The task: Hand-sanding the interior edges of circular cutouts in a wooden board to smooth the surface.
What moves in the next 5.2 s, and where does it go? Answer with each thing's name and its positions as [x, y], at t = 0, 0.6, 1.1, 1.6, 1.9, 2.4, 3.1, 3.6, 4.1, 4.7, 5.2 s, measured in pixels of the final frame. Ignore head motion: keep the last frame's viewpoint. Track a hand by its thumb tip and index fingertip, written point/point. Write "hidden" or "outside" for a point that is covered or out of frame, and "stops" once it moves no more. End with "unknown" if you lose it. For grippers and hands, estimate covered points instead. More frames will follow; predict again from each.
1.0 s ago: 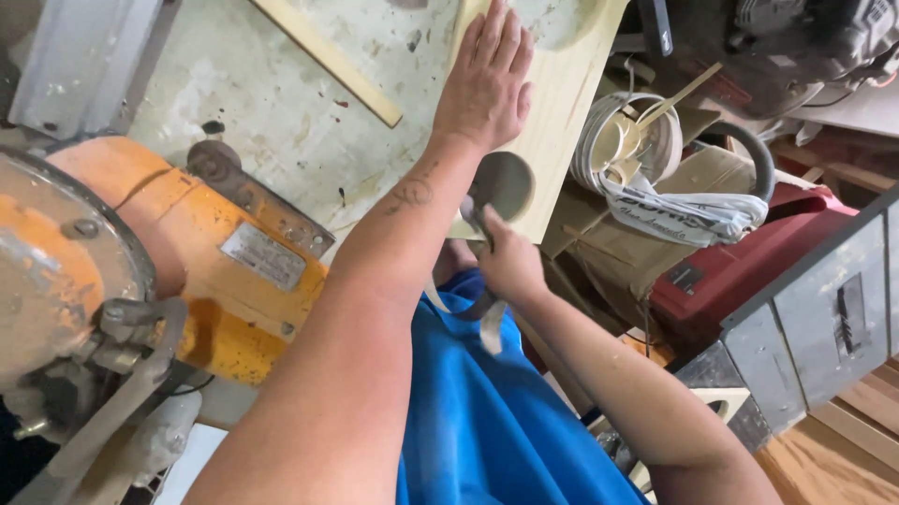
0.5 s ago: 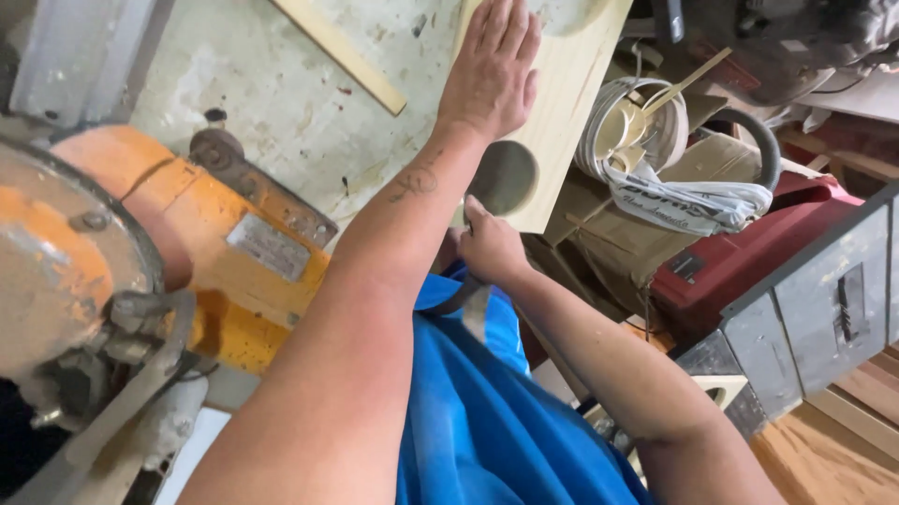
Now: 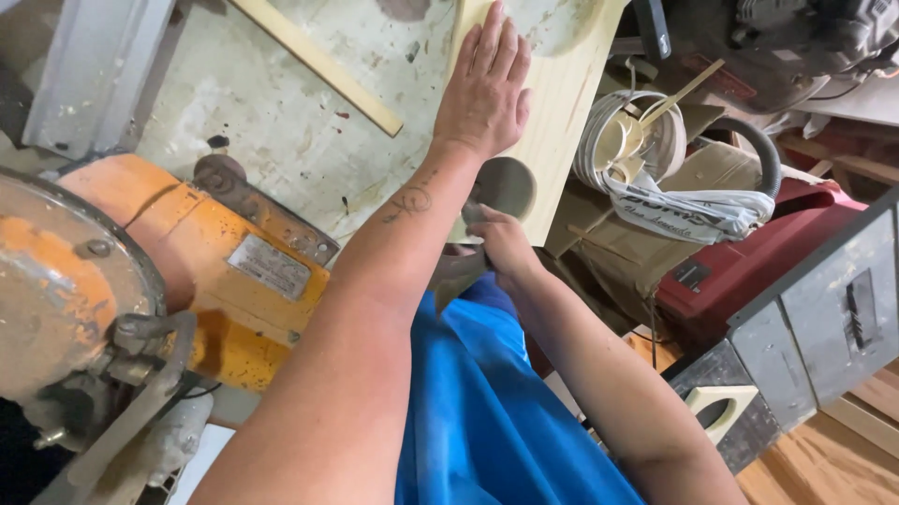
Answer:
gray sandpaper strip: [461, 264] [450, 264] [452, 260] [444, 260] [445, 267] [446, 262] [456, 275] [468, 296] [490, 304] [480, 294] [462, 291]
right hand: [467, 229]/[467, 208] [458, 227]/[441, 216] [458, 212]/[444, 176] [455, 215]/[441, 185] [456, 210]/[443, 198] [451, 220]/[443, 184] [462, 239]/[449, 207] [472, 250]/[457, 205] [487, 255]/[468, 222] [479, 252]/[466, 236] [463, 251]/[447, 225]

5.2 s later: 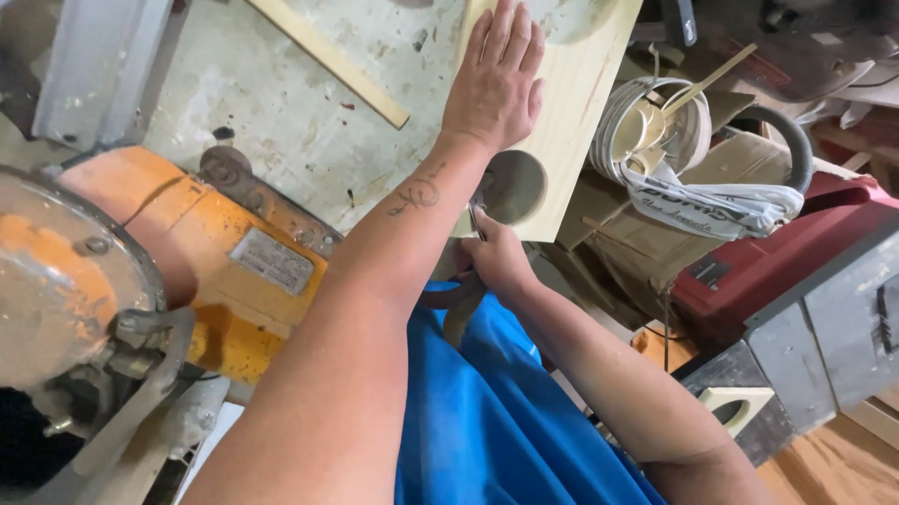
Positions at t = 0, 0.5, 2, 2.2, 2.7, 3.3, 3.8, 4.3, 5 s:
gray sandpaper strip: [468, 289] [455, 285] [457, 270] [469, 283] [464, 286] [487, 292] [496, 219] [568, 302] [551, 270]
left hand: [540, 83]/[536, 30] [541, 84]/[537, 29] [544, 82]/[540, 27] [544, 81]/[540, 27] [542, 85]/[539, 31] [544, 85]/[540, 30] [544, 84]/[541, 32] [543, 84]/[541, 30] [568, 282]/[537, 257]
right hand: [469, 249]/[454, 222] [458, 240]/[452, 201] [468, 231]/[455, 204] [472, 247]/[461, 199] [477, 244]/[457, 196] [483, 260]/[472, 206] [530, 261]/[509, 221] [585, 298]/[570, 258] [556, 313]/[565, 256]

